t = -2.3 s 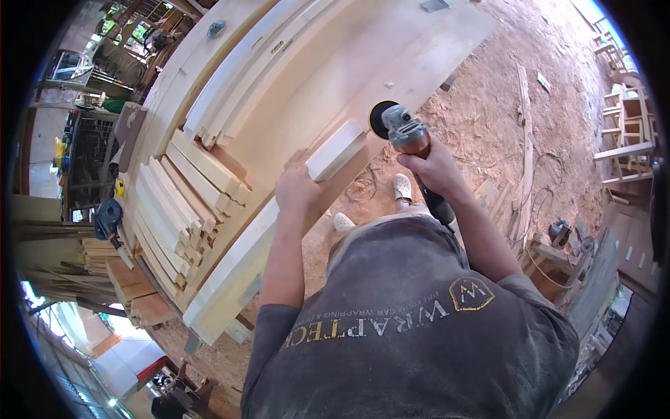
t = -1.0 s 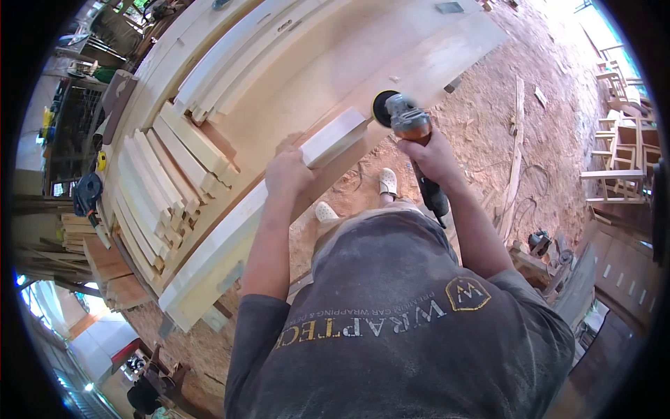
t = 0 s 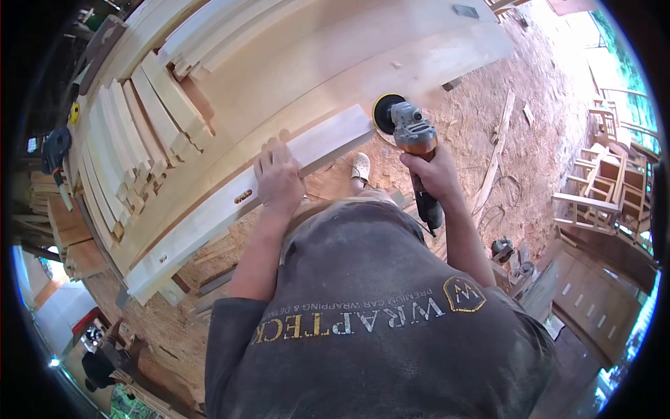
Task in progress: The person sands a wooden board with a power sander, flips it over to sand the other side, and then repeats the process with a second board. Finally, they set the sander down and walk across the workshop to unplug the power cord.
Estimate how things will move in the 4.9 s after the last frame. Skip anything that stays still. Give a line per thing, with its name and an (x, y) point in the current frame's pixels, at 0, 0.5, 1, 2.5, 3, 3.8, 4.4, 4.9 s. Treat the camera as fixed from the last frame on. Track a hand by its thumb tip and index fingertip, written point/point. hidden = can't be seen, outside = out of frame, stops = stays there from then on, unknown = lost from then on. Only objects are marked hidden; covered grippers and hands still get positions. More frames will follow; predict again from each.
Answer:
orange and black disc sander: (420, 153) (429, 145) (429, 146) (432, 149) (400, 127) (403, 122) (432, 136) (416, 141)
long pale wooden board with tenon: (246, 195) (249, 197) (248, 196) (229, 169) (227, 174) (226, 175) (228, 171) (229, 163)
left hand: (295, 169)/(291, 162) (296, 171)/(292, 165) (295, 171)/(291, 165) (292, 152)/(276, 132) (292, 153)/(277, 133) (291, 158)/(277, 138) (291, 153)/(282, 135) (306, 140)/(286, 122)
right hand: (404, 157)/(407, 150) (412, 146)/(419, 140) (413, 146)/(420, 142) (419, 146)/(421, 142) (384, 131)/(393, 122) (388, 125)/(395, 121) (420, 135)/(419, 133) (402, 145)/(407, 141)

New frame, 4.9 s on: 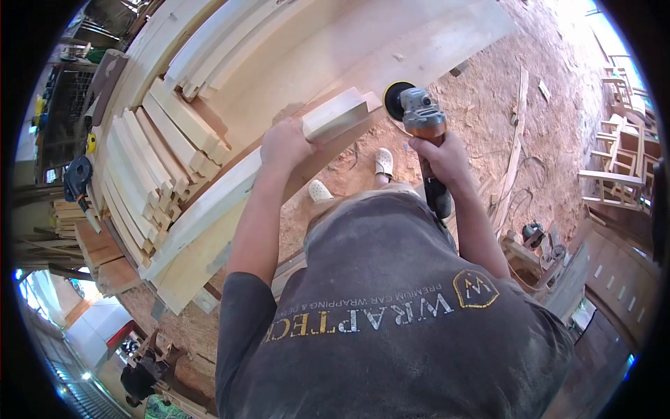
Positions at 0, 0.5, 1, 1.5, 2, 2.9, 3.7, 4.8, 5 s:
orange and black disc sander: (427, 133) (410, 133) (424, 123) (435, 113) (449, 109) (438, 94) (479, 33) (479, 19) (479, 19)
left hand: (319, 144)/(297, 129) (321, 143)/(298, 130) (320, 141)/(298, 128) (320, 146)/(303, 134) (432, 155)/(416, 161) (425, 158)/(416, 138) (427, 81)/(413, 72) (371, 93)/(357, 78) (394, 52)/(377, 43)
right hand: (413, 138)/(419, 134) (396, 138)/(407, 132) (409, 129)/(419, 123) (422, 118)/(428, 116) (457, 84)/(440, 83) (452, 77)/(427, 77) (470, 35)/(467, 39) (491, 210)/(488, 215) (488, 235)/(485, 240)

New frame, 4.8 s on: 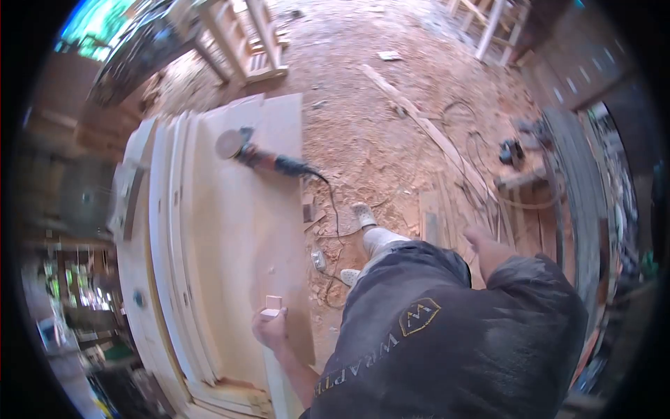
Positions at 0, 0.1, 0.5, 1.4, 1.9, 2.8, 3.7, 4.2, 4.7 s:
left hand: (284, 306)/(268, 307) (260, 278)/(248, 282) (309, 151)/(304, 147) (346, 146)/(339, 155) (320, 34)/(317, 41) (368, 52)/(371, 58) (213, 105)/(217, 112) (186, 128)/(195, 133) (165, 159)/(173, 155)
right hand: (455, 225)/(459, 224) (473, 240)/(477, 240) (456, 205)/(457, 211) (435, 101)/(436, 105) (395, 37)/(399, 39) (275, 34)/(276, 40) (178, 67)/(181, 70) (120, 130)/(122, 133) (120, 164)/(119, 161)

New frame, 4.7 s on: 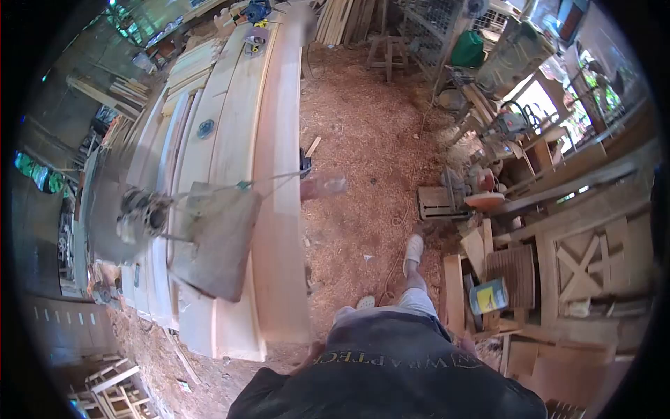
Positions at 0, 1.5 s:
left hand: (331, 331)/(323, 336) (295, 10)/(294, 14)
right hand: (456, 332)/(457, 337) (367, 46)/(369, 46)

